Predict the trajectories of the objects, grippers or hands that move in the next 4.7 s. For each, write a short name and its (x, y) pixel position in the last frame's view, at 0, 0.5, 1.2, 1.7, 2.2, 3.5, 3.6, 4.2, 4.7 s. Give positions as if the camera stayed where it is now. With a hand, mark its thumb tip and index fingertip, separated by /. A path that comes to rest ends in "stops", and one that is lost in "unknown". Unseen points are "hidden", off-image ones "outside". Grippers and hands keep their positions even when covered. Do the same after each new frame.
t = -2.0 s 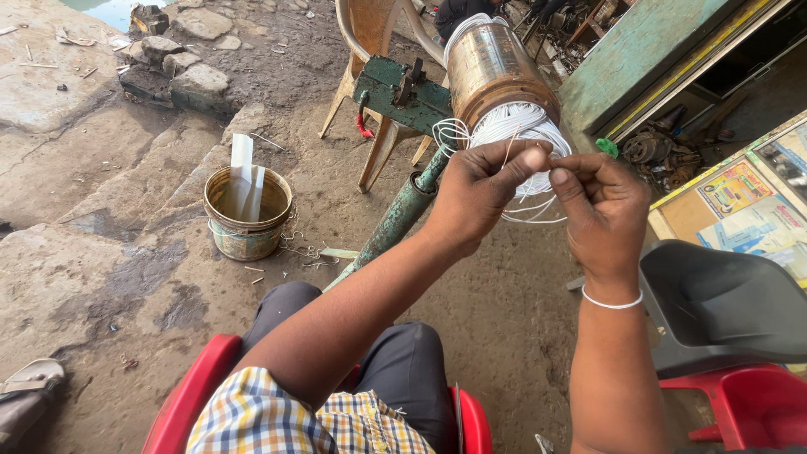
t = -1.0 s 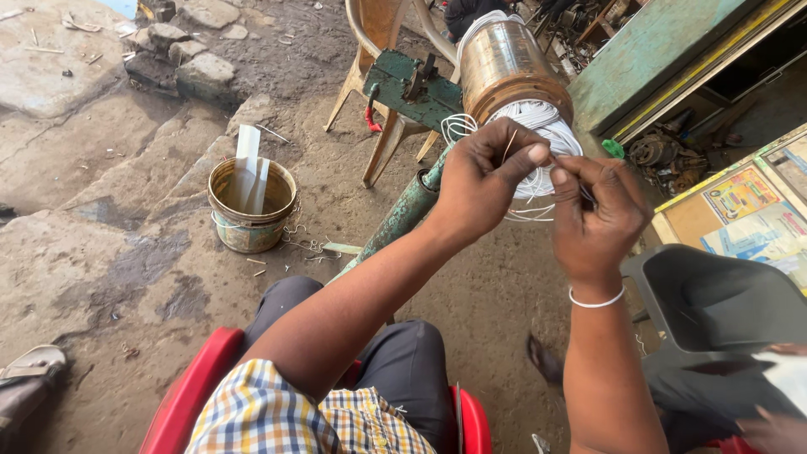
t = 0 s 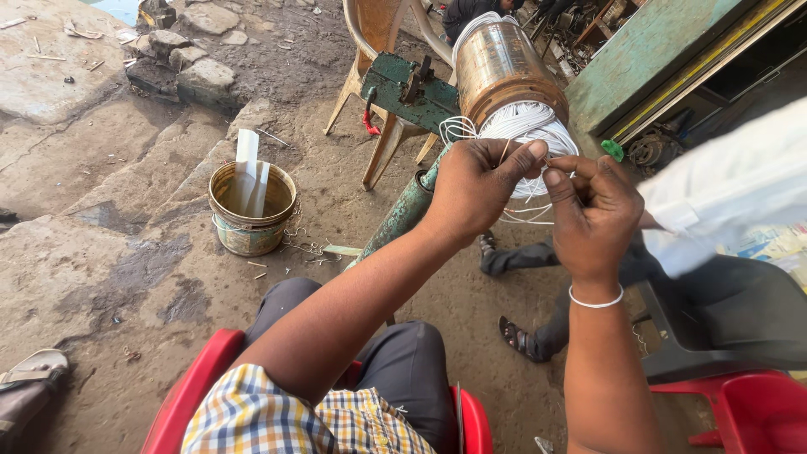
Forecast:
white wire leads with twisted copper ends: (547, 164) (544, 166) (556, 165) (565, 169) (559, 166) (555, 178) (556, 177) (564, 180) (555, 185)
left hand: (541, 148)/(532, 173) (536, 148)/(544, 165) (547, 152)/(545, 150) (534, 168)/(551, 145) (541, 177)/(555, 159) (544, 177)/(543, 175) (546, 178)/(544, 173) (556, 184)/(548, 180) (551, 182)/(547, 196)
right hand: (548, 171)/(557, 163) (551, 169)/(558, 161) (562, 168)/(565, 162) (582, 168)/(584, 163) (573, 178)/(572, 170) (562, 188)/(558, 179) (563, 184)/(560, 177) (572, 188)/(568, 180) (560, 192)/(566, 191)

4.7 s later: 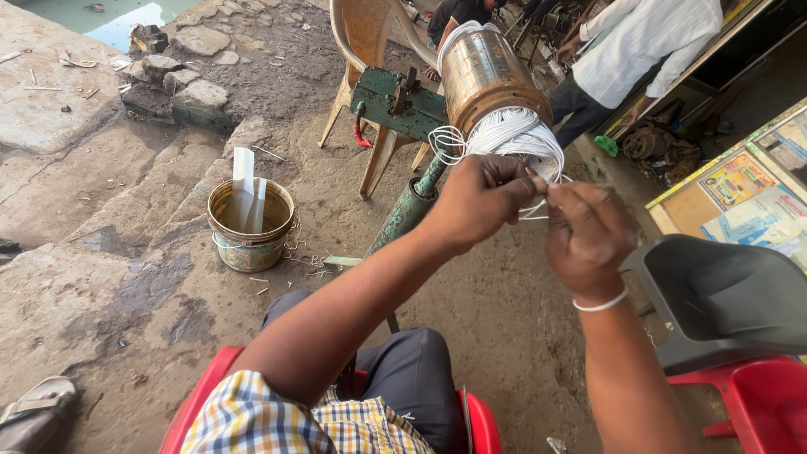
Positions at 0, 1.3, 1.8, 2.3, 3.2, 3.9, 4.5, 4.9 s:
white wire leads with twisted copper ends: (545, 187) (528, 212) (527, 213) (532, 210) (533, 208) (535, 214) (550, 201) (566, 195)
left hand: (540, 184)/(537, 198) (525, 204)/(515, 221) (523, 215)/(512, 217) (524, 207)/(514, 222) (524, 201)/(514, 218) (527, 218)/(515, 220) (539, 207)/(522, 208) (548, 206)/(533, 206)
right hand: (550, 194)/(555, 192) (526, 214)/(540, 215) (533, 226)/(525, 218) (540, 222)/(537, 211) (543, 222)/(549, 210) (539, 232)/(538, 221) (562, 234)/(561, 226) (567, 227)/(564, 235)

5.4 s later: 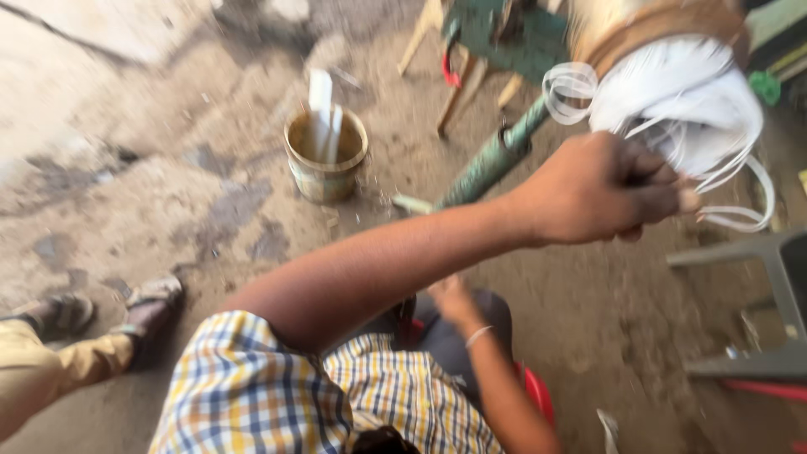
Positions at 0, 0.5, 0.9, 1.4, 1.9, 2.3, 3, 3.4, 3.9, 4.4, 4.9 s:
white wire leads with twisted copper ends: (701, 214) (690, 211) (679, 219) (664, 221) (671, 225) (681, 228) (682, 213) (664, 229) (658, 253) (647, 255) (634, 249)
red-handled pliers: hidden (433, 303) (463, 326) (530, 338) (582, 327) (621, 293) (624, 262) (632, 336) (668, 358) (663, 355) (624, 312)
left hand: (693, 199)/(654, 218) (685, 202)/(664, 208) (664, 210)/(654, 213) (653, 217)/(634, 220) (656, 222)/(638, 227) (665, 227)/(643, 236) (670, 205)/(656, 231) (647, 227)/(629, 232) (626, 264)/(635, 249) (610, 268)/(632, 251) (605, 269)/(623, 253)
right hand: (426, 272)/(429, 269) (447, 256)/(440, 264) (465, 325)/(449, 312) (498, 345)/(490, 318) (573, 356)/(557, 309) (598, 325)/(596, 274) (581, 280)/(576, 264) (630, 391)/(612, 327) (690, 418)/(672, 363) (657, 409)/(636, 362) (588, 332)/(598, 305)

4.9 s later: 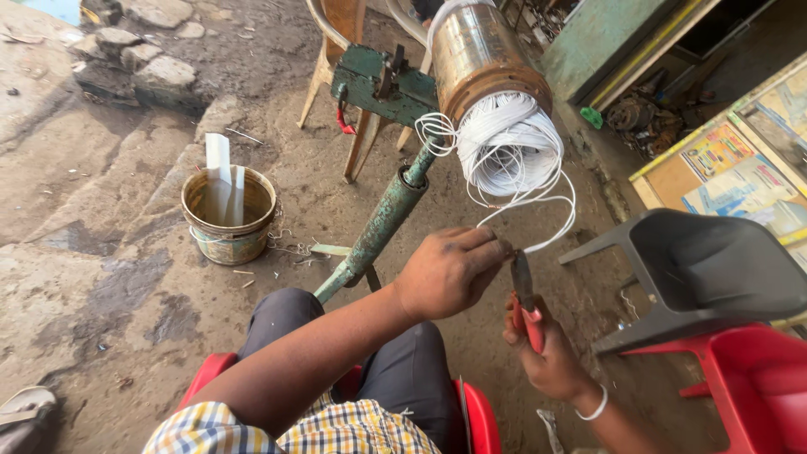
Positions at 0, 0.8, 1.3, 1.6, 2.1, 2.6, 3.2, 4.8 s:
white wire leads with twisted copper ends: (521, 251) (519, 249) (515, 243) (528, 253) (526, 243) (528, 247) (528, 250) (538, 242)
red-handled pliers: (527, 306) (505, 267) (508, 284) (672, 294) (631, 249) (623, 256) (628, 268) (454, 349)
left hand: (500, 271)/(510, 254) (503, 253)/(494, 252) (503, 247)/(500, 243) (516, 268)/(517, 257) (521, 260)/(520, 250) (520, 259)/(521, 247) (519, 265)/(519, 252) (361, 378)/(401, 398)
right hand: (504, 331)/(507, 306) (485, 260)/(491, 243) (491, 299)/(495, 273) (672, 321)/(667, 265) (722, 256)/(633, 209) (700, 264)/(628, 213) (715, 290)/(638, 234) (449, 355)/(434, 349)

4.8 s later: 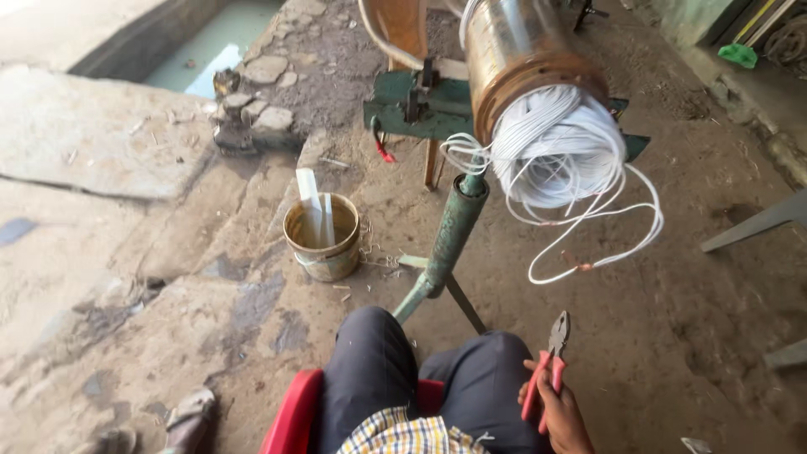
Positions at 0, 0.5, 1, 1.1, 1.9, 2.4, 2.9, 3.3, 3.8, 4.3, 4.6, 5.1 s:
white wire leads with twisted copper ends: (585, 266) (585, 266) (585, 266) (585, 266) (585, 266) (585, 266) (569, 254) (550, 251) (553, 247) (553, 248) (550, 252) (556, 246)
red-handled pliers: (549, 366) (550, 360) (548, 362) (548, 361) (547, 361) (536, 353) (576, 326) (557, 317) (559, 313) (567, 307) stops
smartphone: hidden (420, 346) (436, 348) (439, 348) (431, 369) (430, 380) (428, 393) stops
left hand: (395, 418)/(453, 435) (356, 292)/(451, 311) (375, 296)/(458, 313) (378, 298)/(460, 316) (433, 321)/(445, 334) (443, 342)/(445, 339) (552, 263)/(552, 248) (532, 261)/(541, 253) (529, 265)/(542, 243) (542, 246)/(534, 255) (538, 266)/(531, 246) (526, 252)/(552, 227)
right hand: (542, 373)/(527, 365) (545, 366)/(530, 360) (544, 367)/(527, 361) (542, 366)/(526, 361) (540, 366)/(524, 361) (523, 373)/(523, 352) (567, 369)/(560, 322) (544, 354)/(546, 309) (537, 344)/(543, 302) (542, 332)/(558, 287) stops

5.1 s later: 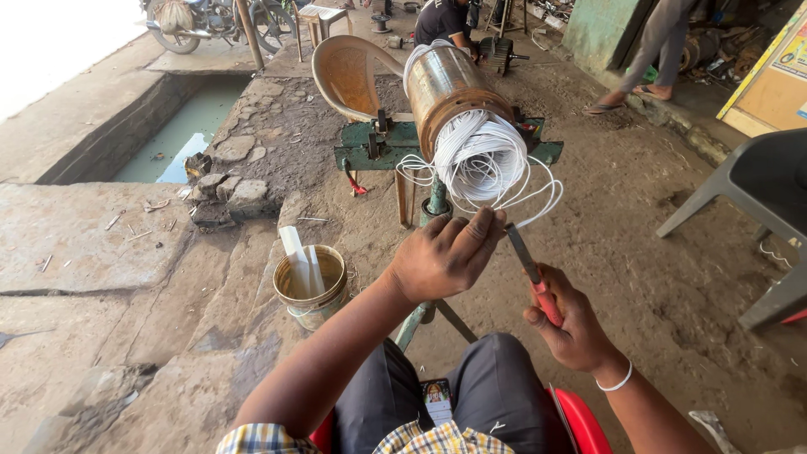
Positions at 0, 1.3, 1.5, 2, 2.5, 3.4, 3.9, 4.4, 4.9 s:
white wire leads with twisted copper ends: (508, 226) (507, 223) (506, 224) (515, 221) (512, 224) (503, 226) (510, 229) (518, 232) (523, 239)
left hand: (488, 236)/(500, 210) (498, 221)/(498, 229) (501, 226)/(495, 228) (501, 225)/(503, 202) (504, 231)/(500, 234) (491, 238)/(494, 229) (495, 228)/(502, 238) (501, 239)/(502, 238) (508, 251)/(515, 242)
right hand: (522, 311)/(527, 269) (520, 312)/(523, 271) (521, 313)/(523, 271) (526, 313)/(526, 271) (525, 312)/(523, 273) (521, 315)/(520, 279) (534, 315)/(531, 276) (539, 316)/(534, 280) (532, 324)/(530, 286)

